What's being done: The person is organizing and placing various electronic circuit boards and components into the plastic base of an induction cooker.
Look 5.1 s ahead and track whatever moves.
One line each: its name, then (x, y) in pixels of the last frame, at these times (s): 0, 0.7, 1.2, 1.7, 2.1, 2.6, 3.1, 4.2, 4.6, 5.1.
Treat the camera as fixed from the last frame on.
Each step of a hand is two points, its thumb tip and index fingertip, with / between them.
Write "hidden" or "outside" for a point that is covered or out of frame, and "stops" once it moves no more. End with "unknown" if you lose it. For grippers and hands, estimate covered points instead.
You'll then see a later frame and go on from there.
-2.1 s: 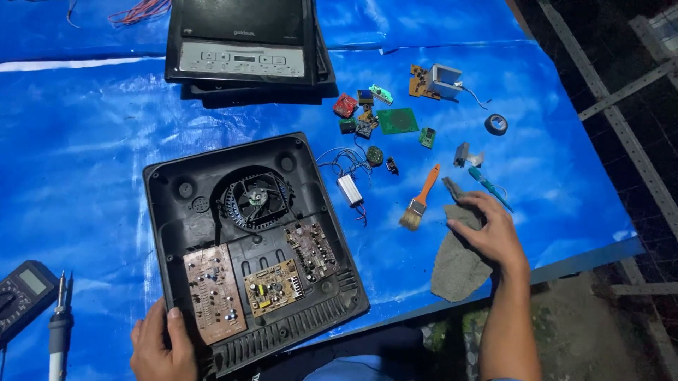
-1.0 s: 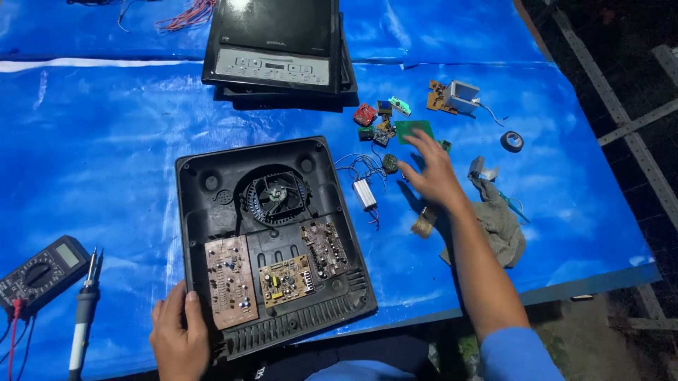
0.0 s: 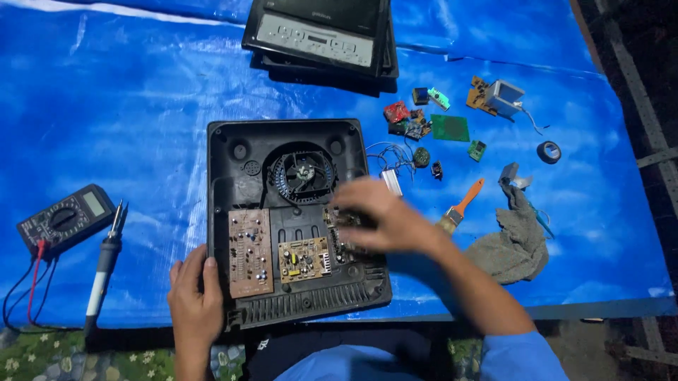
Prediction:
medium yellow circuit board with heatsink: (304, 259) (297, 235) (297, 226) stops
right hand: (342, 234)/(331, 205) (311, 254)/(301, 219) (310, 247)/(304, 210) (311, 246)/(306, 216) (316, 243)/(308, 205) (340, 252)/(335, 207) (340, 250)/(337, 206) (350, 264)/(345, 209) stops

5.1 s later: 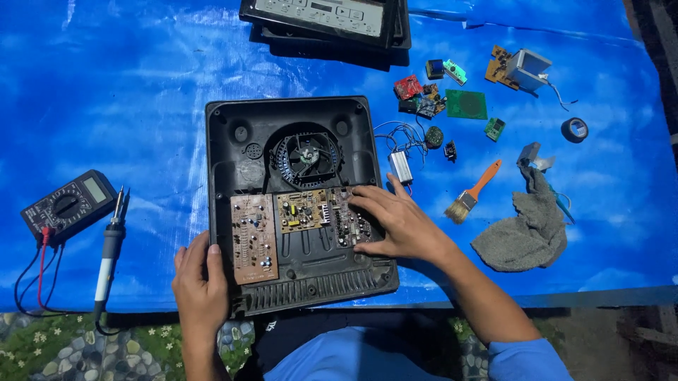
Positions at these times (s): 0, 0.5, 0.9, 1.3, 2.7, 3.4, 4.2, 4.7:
small square dark circuit module: (426, 107) (426, 107) (426, 107) (426, 107) (426, 107) (427, 114) (448, 120) (431, 141)
small yellow square circuit board: (435, 101) (435, 101) (435, 101) (435, 101) (435, 101) (435, 107) (436, 114) (436, 116)
right hand: (354, 250)/(349, 199) (355, 250)/(351, 202) (354, 251)/(349, 201) (354, 250)/(350, 201) (445, 126)/(463, 99) (420, 124)/(429, 94) (451, 121)/(453, 106) (441, 144)/(442, 131)

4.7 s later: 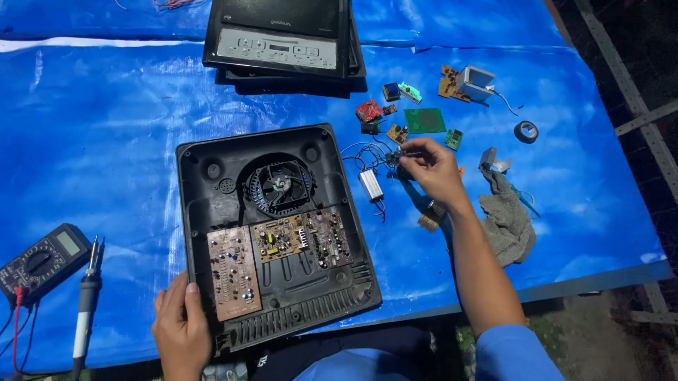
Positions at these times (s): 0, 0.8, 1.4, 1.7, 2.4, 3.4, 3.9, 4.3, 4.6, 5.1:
small square dark circuit module: (394, 158) (429, 159) (424, 168) (423, 178) stops
small round circuit board: (405, 171) (405, 171) (405, 171) (405, 171) (356, 152) (308, 154) stops
right hand: (403, 159)/(402, 147) (434, 152)/(433, 146) (424, 178)/(427, 157) (411, 187)/(417, 168) (354, 159)/(353, 146) (318, 157)/(312, 144) (315, 157)/(309, 143) (306, 161)/(308, 140) (315, 157)/(308, 136) (316, 155)/(308, 138)

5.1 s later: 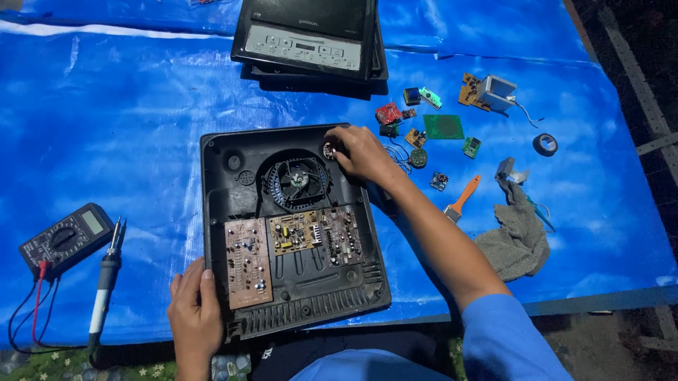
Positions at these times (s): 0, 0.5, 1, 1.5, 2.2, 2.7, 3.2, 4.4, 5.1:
small round circuit board: (417, 158) (417, 158) (421, 163) (424, 169) (426, 178) (348, 157) (229, 157) (225, 163) (230, 164)
right hand: (335, 153)/(328, 136) (334, 154)/(330, 136) (371, 139)/(369, 118) (422, 171)/(426, 163) (428, 185)/(428, 169) (353, 168)/(349, 144) (233, 164)/(228, 147) (219, 171)/(212, 151) (233, 168)/(217, 151)

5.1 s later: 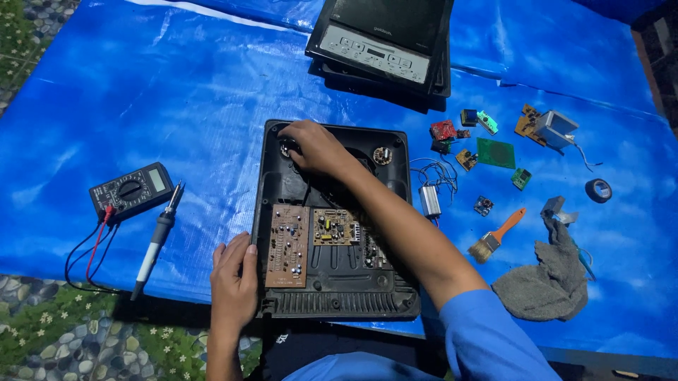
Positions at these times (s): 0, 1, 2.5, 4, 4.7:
small yellow square circuit board: (466, 160) (466, 160) (472, 171) (386, 282) (387, 282)
right hand: (291, 154)/(279, 135) (303, 150)/(296, 131) (472, 181)/(479, 162) (395, 292)/(386, 267) (393, 282)/(389, 266)

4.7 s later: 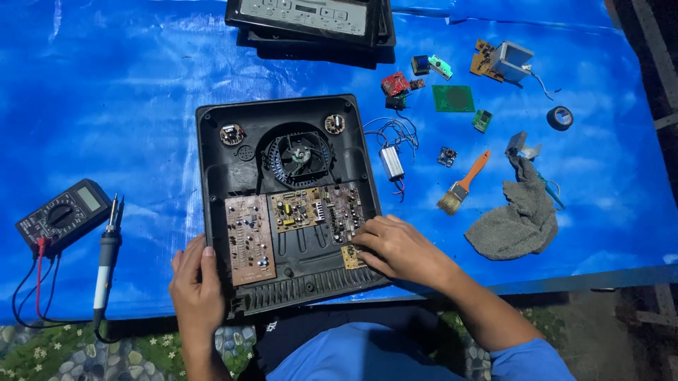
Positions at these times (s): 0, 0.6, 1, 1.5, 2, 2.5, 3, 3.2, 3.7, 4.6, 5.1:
right hand: (359, 255)/(353, 240) (357, 260)/(358, 248) (361, 261)/(365, 255) (354, 268)/(358, 263) (344, 269)/(362, 266) (340, 271)/(357, 261) (351, 241)/(356, 221) (353, 234)/(352, 205) (352, 234)/(351, 208) (357, 267)/(358, 255) (357, 267)/(360, 254)

